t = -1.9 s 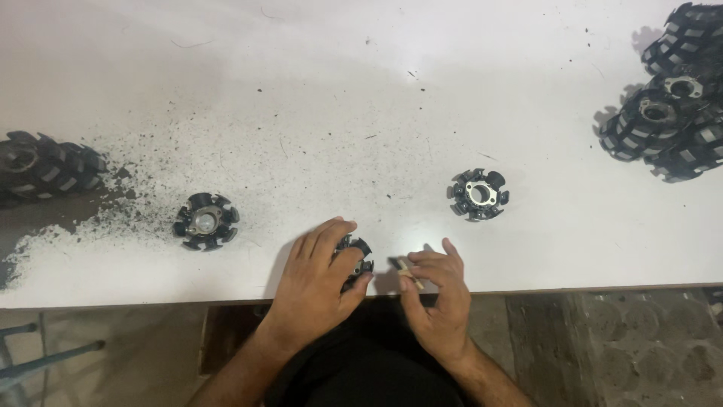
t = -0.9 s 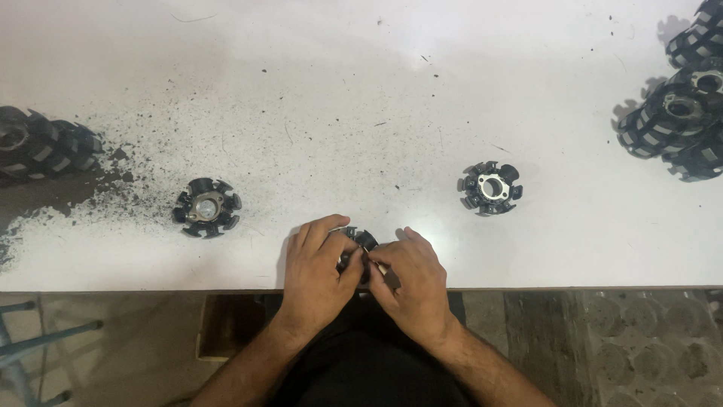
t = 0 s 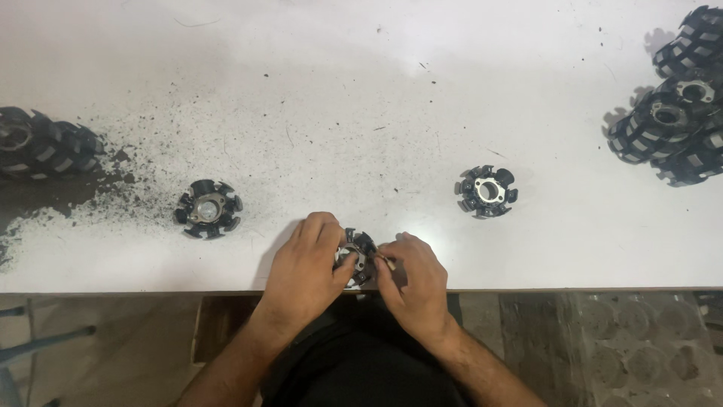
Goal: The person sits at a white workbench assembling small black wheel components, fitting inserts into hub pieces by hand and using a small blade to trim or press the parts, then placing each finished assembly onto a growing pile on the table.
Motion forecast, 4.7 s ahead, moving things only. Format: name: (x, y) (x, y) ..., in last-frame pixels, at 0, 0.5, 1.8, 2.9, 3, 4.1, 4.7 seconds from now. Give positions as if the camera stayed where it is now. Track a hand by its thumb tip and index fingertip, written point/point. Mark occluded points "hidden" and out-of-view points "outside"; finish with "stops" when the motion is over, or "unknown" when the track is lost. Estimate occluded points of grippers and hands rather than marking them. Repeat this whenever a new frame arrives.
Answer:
small blade tool: (383, 258) (382, 259) (374, 269) (369, 260) (399, 262) (382, 270) (378, 268)
black toothed wheel hub: (352, 258) (355, 259) (363, 265) (365, 265) (383, 256) (465, 226) (465, 226)
black toothed wheel hub: (208, 209) (208, 209) (208, 209) (208, 209) (208, 209) (358, 261) (358, 262)
left hand: (349, 259)/(338, 242) (346, 249)/(344, 238) (350, 258)/(347, 250) (348, 271)/(346, 260) (319, 243)/(301, 228) (354, 262)/(348, 252) (359, 258)/(353, 257)
right hand: (378, 260)/(384, 251) (377, 259)/(383, 250) (369, 276)/(374, 267) (372, 272)/(374, 261) (392, 260)/(395, 251) (375, 272)/(380, 259) (375, 271)/(378, 260)

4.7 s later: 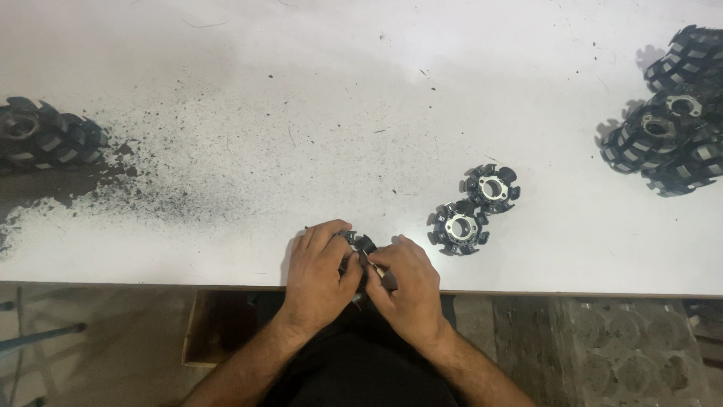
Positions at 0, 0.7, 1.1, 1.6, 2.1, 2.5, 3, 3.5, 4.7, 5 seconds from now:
small blade tool: (374, 266) (380, 265) (380, 256) (368, 266) (375, 274) (363, 263) (454, 236) (470, 222) (374, 272) (370, 269)
black toothed wheel hub: (459, 228) (459, 228) (459, 228) (459, 228) (459, 228) (459, 228) (498, 223) (511, 222) stops
black toothed wheel hub: (354, 261) (349, 260) (350, 259) (358, 265) (360, 268) (360, 268) (437, 233) (454, 222) stops
black toothed wheel hub: (17, 127) (17, 127) (17, 127) (17, 127) (17, 127) (17, 127) (21, 130) (190, 189) (353, 265) (351, 265)
black toothed wheel hub: (51, 137) (51, 137) (51, 137) (51, 137) (51, 137) (51, 137) (52, 136) hidden (231, 198) (231, 198)
black toothed wheel hub: (80, 141) (80, 141) (80, 141) (80, 141) (80, 141) (80, 141) (82, 141) hidden (231, 211) (231, 211)
left hand: (355, 256)/(349, 255) (344, 252)/(333, 234) (342, 251)/(339, 240) (345, 257)/(344, 245) (342, 267)/(340, 255) (346, 266)/(344, 256) (73, 105)/outside (239, 205)/(175, 135) (350, 266)/(347, 256) (357, 273)/(354, 261)
right hand: (371, 269)/(374, 258) (374, 264)/(380, 254) (374, 256)/(380, 247) (366, 274)/(369, 264) (368, 277)/(372, 269) (363, 277)/(365, 267) (447, 236)/(455, 228) (462, 224)/(473, 214) (369, 277)/(373, 265) (367, 273)/(372, 262)

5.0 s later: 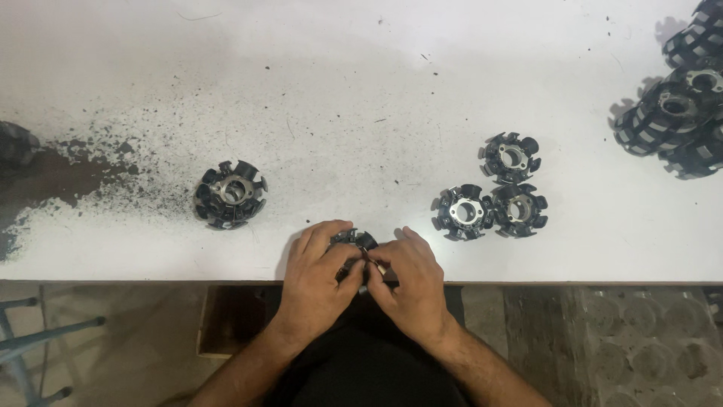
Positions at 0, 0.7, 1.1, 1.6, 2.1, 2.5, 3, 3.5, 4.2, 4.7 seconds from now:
small blade tool: (373, 262) (373, 263) (381, 257) (379, 258) (366, 261) (370, 266) (362, 255) (433, 221) (380, 265) (372, 271)
black toothed wheel hub: (354, 258) (354, 257) (354, 259) (356, 262) (357, 263) (357, 263) (356, 263) (489, 84) stops
black toothed wheel hub: (230, 193) (230, 193) (230, 193) (230, 193) (230, 193) (230, 193) (230, 193) (239, 188) (349, 258) (345, 258)
left hand: (360, 266)/(356, 254) (356, 254)/(350, 253) (349, 249)/(345, 233) (349, 254)/(348, 241) (345, 252)/(341, 244) (338, 257)/(336, 249) (339, 261)/(337, 255) (281, 211)/(225, 139) (351, 261)/(346, 245) (345, 258)/(343, 249)
right hand: (370, 266)/(374, 255) (370, 268)/(372, 258) (374, 256)/(378, 248) (375, 264)/(377, 250) (368, 272)/(370, 261) (368, 272)/(368, 259) (363, 268)/(362, 257) (433, 225)/(439, 218) (377, 269)/(381, 258) (364, 271)/(366, 259)

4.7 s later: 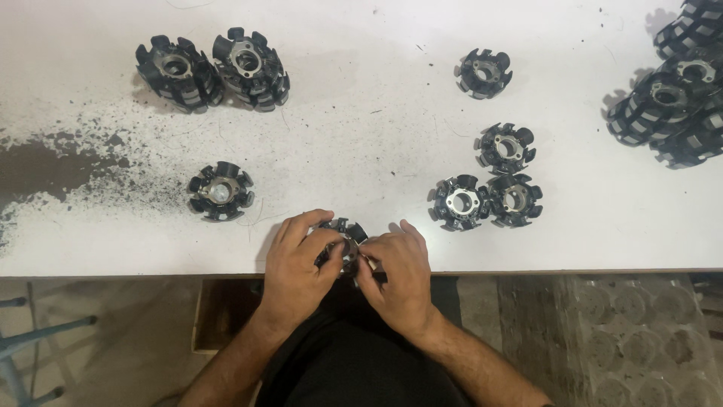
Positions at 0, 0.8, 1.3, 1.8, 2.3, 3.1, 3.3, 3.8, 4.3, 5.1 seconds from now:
small blade tool: (368, 261) (365, 256) (360, 256) (374, 254) (374, 245) (366, 256) (362, 255) (357, 254) (356, 252) (383, 241)
black toothed wheel hub: (341, 249) (344, 251) (343, 249) (337, 249) (342, 246) (351, 256) (351, 258) (352, 258) (355, 256) (452, 117)
black toothed wheel hub: (220, 192) (220, 192) (220, 192) (220, 192) (220, 192) (220, 192) (220, 192) (220, 192) (220, 192) (328, 247)
left hand: (342, 249)/(340, 239) (344, 248)/(338, 246) (343, 248)/(337, 245) (328, 240)/(317, 234) (339, 239)/(328, 231) (339, 246)/(338, 233) (338, 252)/(338, 237) (337, 257)/(335, 247) (333, 257)/(333, 245) (351, 277)/(320, 215)
right hand: (361, 261)/(362, 249) (359, 260)/(363, 251) (359, 259)/(360, 248) (368, 252)/(371, 243) (364, 245)/(371, 237) (362, 259)/(365, 250) (360, 263)/(364, 255) (357, 266)/(361, 256) (357, 265)/(361, 258) (388, 249)/(394, 242)

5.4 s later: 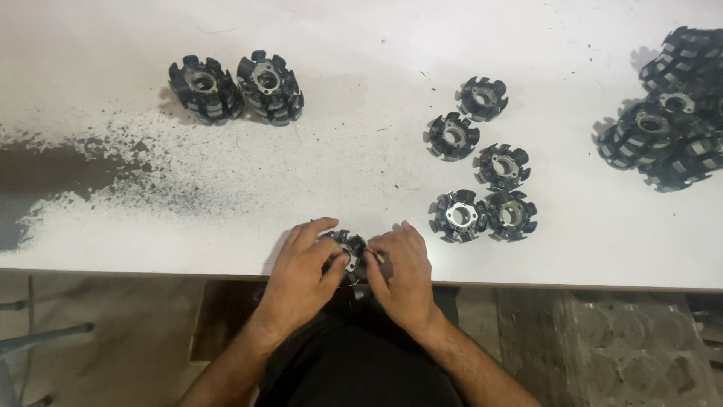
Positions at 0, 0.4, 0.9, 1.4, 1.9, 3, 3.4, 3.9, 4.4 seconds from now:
small blade tool: (376, 256) (370, 252) (368, 266) (366, 264) (357, 258) (373, 255) (372, 255) (363, 269) (358, 267)
left hand: (346, 259)/(337, 256) (329, 282)/(318, 260) (339, 260)/(338, 249) (348, 256)/(341, 256) (344, 257)/(337, 259) (335, 250)/(335, 240) (338, 258)/(338, 250) (334, 253)/(334, 244) (334, 261)/(331, 251)
right hand: (367, 254)/(371, 247) (367, 255)/(372, 248) (360, 269)/(364, 258) (360, 267)/(363, 256) (358, 268)/(357, 259) (363, 256)/(368, 246) (363, 257)/(367, 246) (356, 274)/(358, 261) (353, 274)/(355, 263)

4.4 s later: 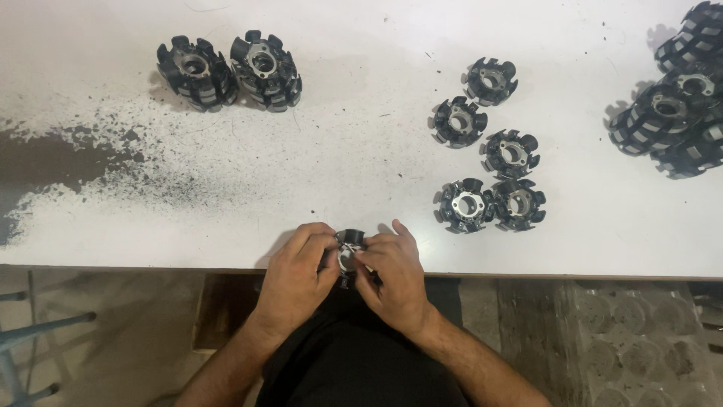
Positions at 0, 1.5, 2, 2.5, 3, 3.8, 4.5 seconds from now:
small blade tool: (360, 259) (435, 254) (384, 256) (377, 255) (379, 256) (385, 250) (372, 255)
black toothed wheel hub: (349, 259) (505, 181) stops
black toothed wheel hub: (261, 61) (356, 252) (355, 249) (355, 249) (355, 249) (354, 250) (358, 254)
left hand: (336, 253)/(333, 242) (373, 283)/(370, 197) (356, 249)/(352, 237) (360, 255)/(355, 246) (356, 247)/(350, 247) (350, 237)/(347, 226) (348, 241)/(346, 231)
right hand: (356, 266)/(358, 256) (431, 260)/(444, 251) (378, 258)/(384, 246) (372, 260)/(376, 249) (373, 262)/(376, 248) (376, 251)/(380, 240) (368, 265)/(372, 252)

